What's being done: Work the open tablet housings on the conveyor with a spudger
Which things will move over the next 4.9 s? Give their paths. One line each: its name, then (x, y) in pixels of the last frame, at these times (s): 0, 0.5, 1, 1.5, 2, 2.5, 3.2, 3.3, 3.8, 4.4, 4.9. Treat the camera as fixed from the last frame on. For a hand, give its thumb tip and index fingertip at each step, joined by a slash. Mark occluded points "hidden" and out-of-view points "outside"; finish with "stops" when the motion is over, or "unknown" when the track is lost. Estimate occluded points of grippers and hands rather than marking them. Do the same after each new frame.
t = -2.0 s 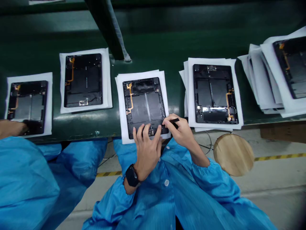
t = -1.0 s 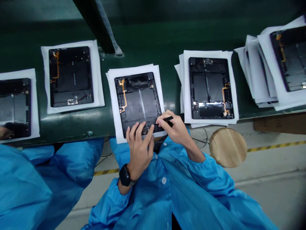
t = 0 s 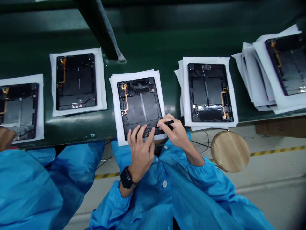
black spudger: (167, 123) (169, 124) (177, 120) (179, 125) (176, 127) (170, 126) (170, 122) (169, 121) (170, 119) (166, 120) (166, 120)
left hand: (150, 140)/(155, 129) (150, 141)/(155, 129) (149, 136)/(154, 129) (155, 125)/(159, 105) (161, 125)/(163, 96) (162, 124)/(165, 94) (160, 124)/(164, 97) (158, 126)/(164, 100) (157, 127)/(164, 100) (156, 130)/(164, 103) (156, 130)/(165, 104)
right hand: (160, 123)/(159, 129) (161, 122)/(159, 128) (169, 118)/(166, 124) (173, 121)/(169, 126) (167, 124)/(163, 129) (162, 124)/(158, 128) (161, 122)/(159, 126) (161, 121)/(159, 126) (161, 120)/(160, 125) (156, 122)/(156, 127) (157, 121)/(159, 128)

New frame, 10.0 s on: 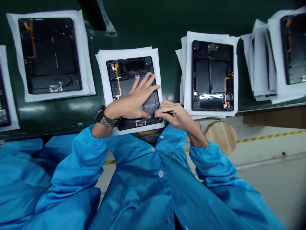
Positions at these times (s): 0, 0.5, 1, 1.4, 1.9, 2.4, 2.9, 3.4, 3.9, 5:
black spudger: (167, 112) (169, 111) (167, 111) (167, 111) (168, 111) (167, 112) (172, 105) (168, 107) stops
right hand: (155, 115)/(154, 119) (158, 114)/(157, 117) (156, 115)/(155, 118) (155, 114)/(156, 119) (156, 114)/(155, 118) (156, 115)/(155, 118) (161, 106)/(159, 111) (157, 108)/(156, 113) (157, 107)/(157, 113) (159, 107)/(158, 113)

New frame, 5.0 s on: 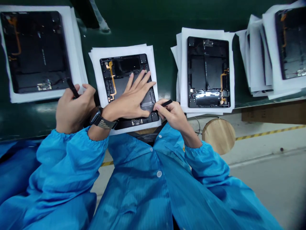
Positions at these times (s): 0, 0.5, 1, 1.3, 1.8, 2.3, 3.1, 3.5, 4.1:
black spudger: (165, 103) (167, 104) (168, 103) (168, 104) (166, 113) (168, 112) (176, 111) (170, 101) (167, 95)
stack of tablet housings with white foam sheets: (129, 91) (129, 91) (129, 91) (129, 91) (129, 91) (129, 91) (132, 93) stops
left hand: (150, 112)/(159, 85) (151, 113)/(159, 85) (154, 113)/(159, 83) (153, 113)/(160, 82) (153, 113)/(159, 82) (153, 113)/(160, 82) (110, 108)/(102, 93) (108, 126)/(109, 125) (115, 120)/(107, 112)
right hand: (154, 104)/(155, 111) (155, 105)/(155, 111) (157, 103)/(156, 110) (157, 104)/(157, 111) (158, 111)/(154, 115) (159, 110)/(156, 115) (166, 107)/(162, 114) (167, 99)/(163, 92) (159, 97)/(164, 83)

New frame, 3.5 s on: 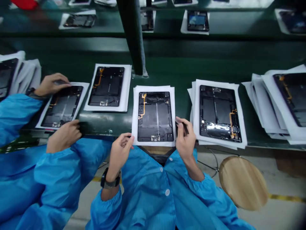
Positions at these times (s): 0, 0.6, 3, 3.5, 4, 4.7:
black spudger: (184, 128) (182, 123) (168, 115) (252, 145) hidden hidden
stack of tablet housings with white foam sheets: (155, 116) (156, 118) (145, 105) stops
left hand: (134, 137)/(133, 137) (139, 134)/(134, 127) (130, 110)/(131, 113) (159, 127)/(155, 124) (207, 131)/(197, 136) (206, 123)/(197, 121)
right hand: (181, 125)/(178, 120) (175, 123)/(180, 114) (164, 117)/(166, 107) (241, 135)/(239, 124) (265, 141)/(254, 136) (249, 133)/(240, 132)

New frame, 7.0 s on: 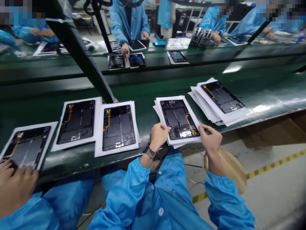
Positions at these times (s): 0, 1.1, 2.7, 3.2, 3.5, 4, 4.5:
black tablet housing with white foam sheet: (179, 119) (171, 120) (107, 121) (115, 123) (116, 124) (116, 123) (117, 125)
left hand: (168, 128)/(167, 130) (156, 121)/(158, 120) (73, 133)/(87, 136) (96, 127)/(98, 127) (100, 123)/(100, 126) (103, 122)/(105, 121) (99, 130)/(99, 126)
right hand: (201, 126)/(199, 125) (204, 121)/(199, 122) (114, 123)/(119, 122) (123, 125)/(127, 127) (129, 128)/(134, 120) (128, 138)/(134, 125) (131, 139)/(134, 126)

